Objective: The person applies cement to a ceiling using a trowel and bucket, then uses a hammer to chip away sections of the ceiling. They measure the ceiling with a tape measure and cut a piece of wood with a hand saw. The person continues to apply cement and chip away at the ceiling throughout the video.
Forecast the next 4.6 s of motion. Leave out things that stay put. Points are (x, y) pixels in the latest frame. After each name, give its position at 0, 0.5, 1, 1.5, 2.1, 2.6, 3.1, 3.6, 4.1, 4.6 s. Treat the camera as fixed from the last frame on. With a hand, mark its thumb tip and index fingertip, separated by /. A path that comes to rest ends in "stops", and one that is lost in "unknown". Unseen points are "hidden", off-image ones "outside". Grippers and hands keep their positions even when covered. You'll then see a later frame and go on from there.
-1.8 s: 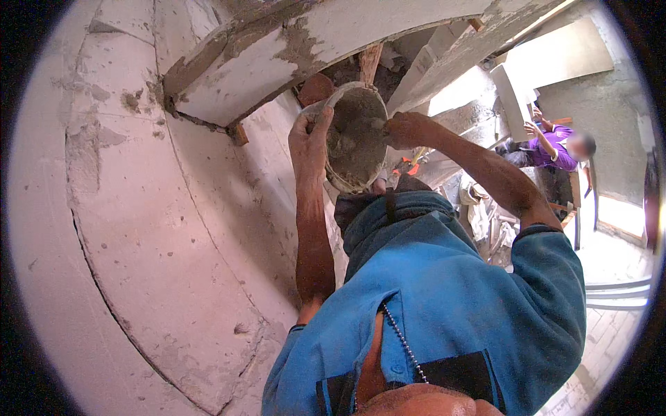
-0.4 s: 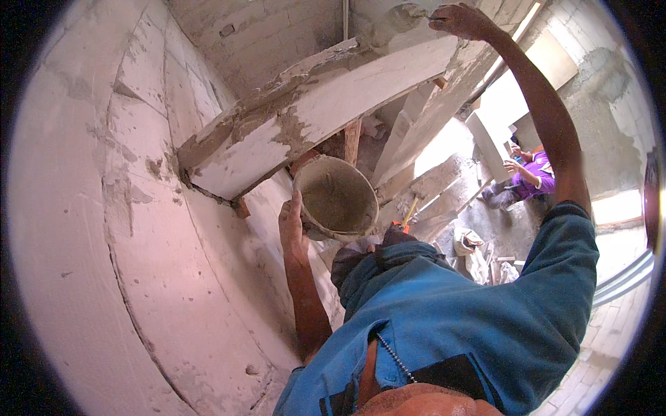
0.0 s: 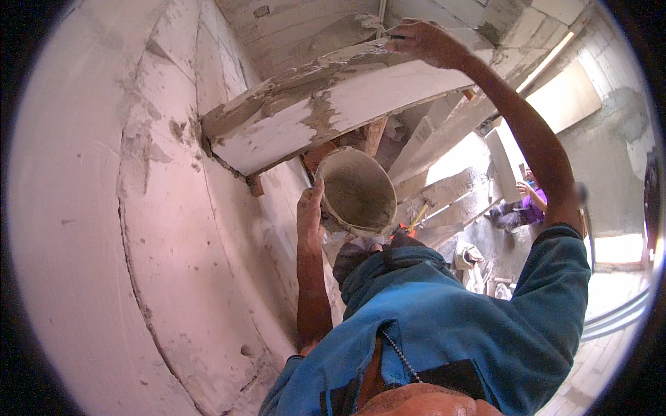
round mortar bucket: (355, 192) (357, 193) (356, 196) (360, 193) (381, 173) (379, 172) (382, 172) (376, 174) (364, 185) (369, 185)
trowel with orange handle: (373, 32) (376, 52) (386, 171) (369, 216) (410, 127) (457, 23) (426, 24) (452, 32) (443, 36) (392, 76)
left hand: (317, 180)/(325, 187) (321, 182)/(327, 188) (344, 175)/(341, 183) (325, 168)/(329, 176) (327, 160)/(335, 162) (336, 168)/(338, 168) (340, 162)/(343, 164) (340, 163)/(342, 166) (336, 172)/(336, 177) (338, 176)/(339, 182)
right hand: (401, 50)/(384, 46) (409, 69)/(396, 59) (405, 184)/(411, 176) (384, 216)/(393, 219) (443, 130)/(436, 130) (479, 33)/(470, 28) (450, 34)/(444, 31) (467, 38)/(469, 34) (451, 58)/(453, 55) (391, 113)/(394, 99)

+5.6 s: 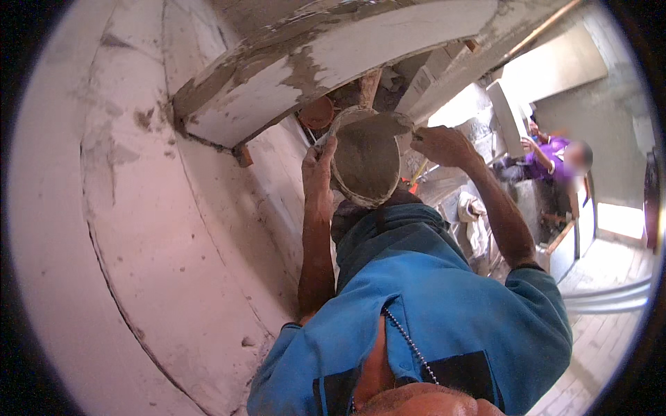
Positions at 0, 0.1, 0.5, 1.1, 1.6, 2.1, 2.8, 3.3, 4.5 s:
round mortar bucket: (364, 157) (366, 153) (360, 140) (373, 140) (361, 135) (359, 139) (348, 139) (342, 146) (374, 133)
trowel with orange handle: (398, 127) (402, 125) (389, 171) (388, 158) (389, 124) (290, 13) (338, 13) (410, 123) (367, 170)
left hand: (335, 140)/(335, 144) (336, 134)/(335, 138) (327, 127)/(329, 132) (337, 124)/(341, 130) (316, 127)/(323, 124) (317, 133)/(326, 138) (309, 133)/(312, 137) (307, 139)/(307, 137) (342, 106)/(343, 109)
right hand: (417, 148)/(423, 142) (419, 143)/(425, 138) (406, 171)/(422, 176) (402, 163)/(411, 163) (422, 137)/(422, 140) (333, 19)/(319, 10) (365, 42)/(358, 26) (435, 129)/(428, 119) (388, 172)/(382, 160)

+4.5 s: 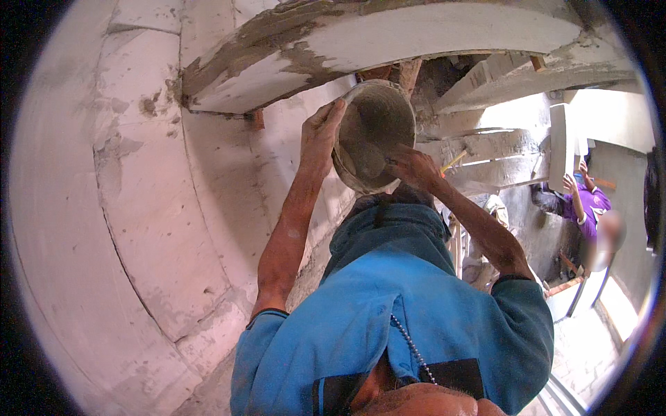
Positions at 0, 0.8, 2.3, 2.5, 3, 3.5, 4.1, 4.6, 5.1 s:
round mortar bucket: (374, 136) (354, 151) (345, 156) (347, 150) (343, 156) (345, 141) (350, 139) (342, 136) (342, 166)
trowel with orange handle: (373, 160) (227, 78) (154, 87) (109, 123) (386, 147) (368, 158) (382, 145) (386, 138) (219, 73)
left hand: (342, 103)/(350, 102) (305, 146)/(314, 135) (310, 163)/(313, 145) (310, 157)/(315, 142) (311, 138)/(316, 136) (325, 118)/(323, 114) (331, 108)/(334, 105) (290, 124)/(301, 117) (302, 138)/(314, 128)
right hand: (392, 169)/(392, 154) (238, 134)/(243, 126) (147, 142)/(163, 136) (135, 166)/(136, 144) (409, 178)/(418, 175) (385, 167)/(385, 162) (397, 156)/(395, 145) (400, 160)/(395, 150) (228, 118)/(241, 112)

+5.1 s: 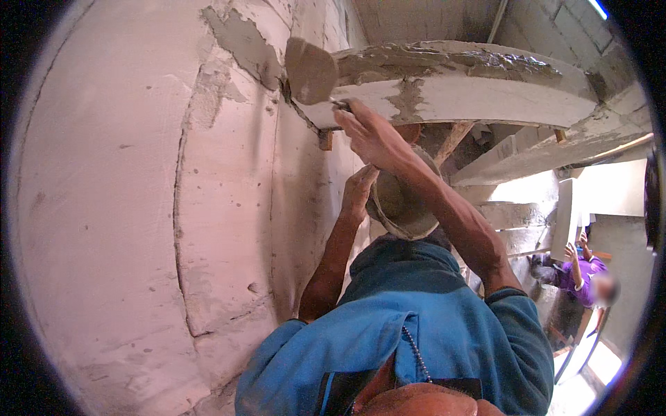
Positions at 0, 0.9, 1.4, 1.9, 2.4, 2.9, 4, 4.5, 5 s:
round mortar bucket: (403, 200) (405, 195) (410, 190) (441, 194) (447, 196) (449, 190) (531, 210) (545, 218) (534, 218)
trowel with orange handle: (315, 81) (282, 86) (415, 87) (537, 97) (459, 90) (444, 205) (530, 227) stops
large white concrete block: (566, 218) (566, 218) (566, 218) (566, 218) (566, 218) (566, 218) (566, 218) (566, 218) (560, 247)
left hand: (375, 165)/(383, 162) (375, 187)/(375, 181) (388, 164)/(391, 163) (422, 169)/(425, 167) (435, 174)/(433, 169) (427, 179)/(423, 173) (517, 193)/(509, 189) (538, 205)/(530, 201) (523, 207)/(516, 204)
right hand: (342, 117)/(347, 119) (316, 116)/(319, 126) (451, 125)/(446, 110) (548, 135)/(556, 126) (477, 130)/(481, 113) (471, 228)/(472, 221) (510, 272)/(507, 274) (558, 252)/(559, 252) (561, 241)/(573, 240)

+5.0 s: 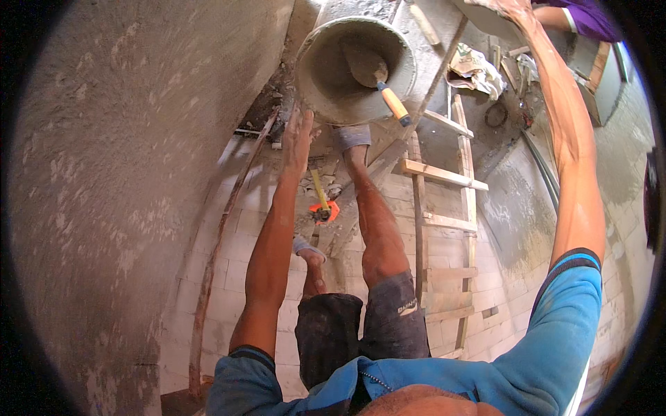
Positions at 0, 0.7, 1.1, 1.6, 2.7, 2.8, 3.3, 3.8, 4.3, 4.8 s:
large white concrete block: (491, 17) (519, 11) hidden outside outside outside outside outside outside outside
left hand: (306, 112)/(300, 105) (269, 276)/(262, 266) (292, 300)/(287, 281) (344, 293)/(390, 281) outside outside outside outside outside outside
right hand: (477, 3)/outside (529, 15)/outside unknown

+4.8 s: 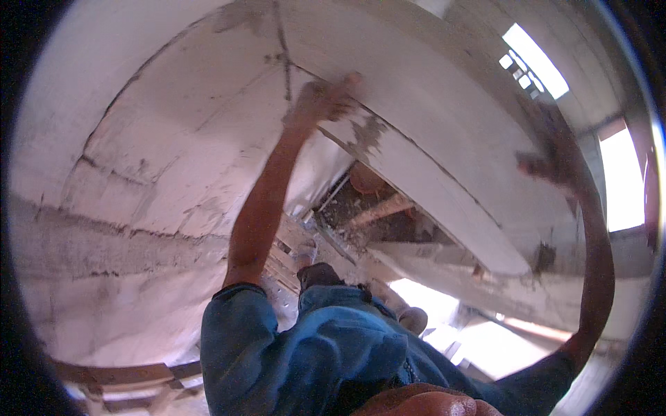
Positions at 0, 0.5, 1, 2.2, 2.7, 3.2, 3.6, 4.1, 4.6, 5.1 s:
large white concrete block: (427, 104) (463, 126) (476, 148) (458, 122) (476, 150) (482, 154) (480, 148) (476, 149) (476, 145) (481, 149)
left hand: (359, 79)/(358, 93) (389, 75)/(353, 34) (479, 109)/(488, 66) (335, 89)/(311, 72) (257, 2)/outside outside (249, 2)/outside outside outside outside
right hand: (523, 182)/(535, 107) (514, 172)/(520, 97) (541, 183)/(556, 133) (524, 204)/(539, 190) (513, 216)/(524, 204) (513, 233)/(521, 223) (515, 236)/(519, 228) (518, 236)/(519, 229) stops

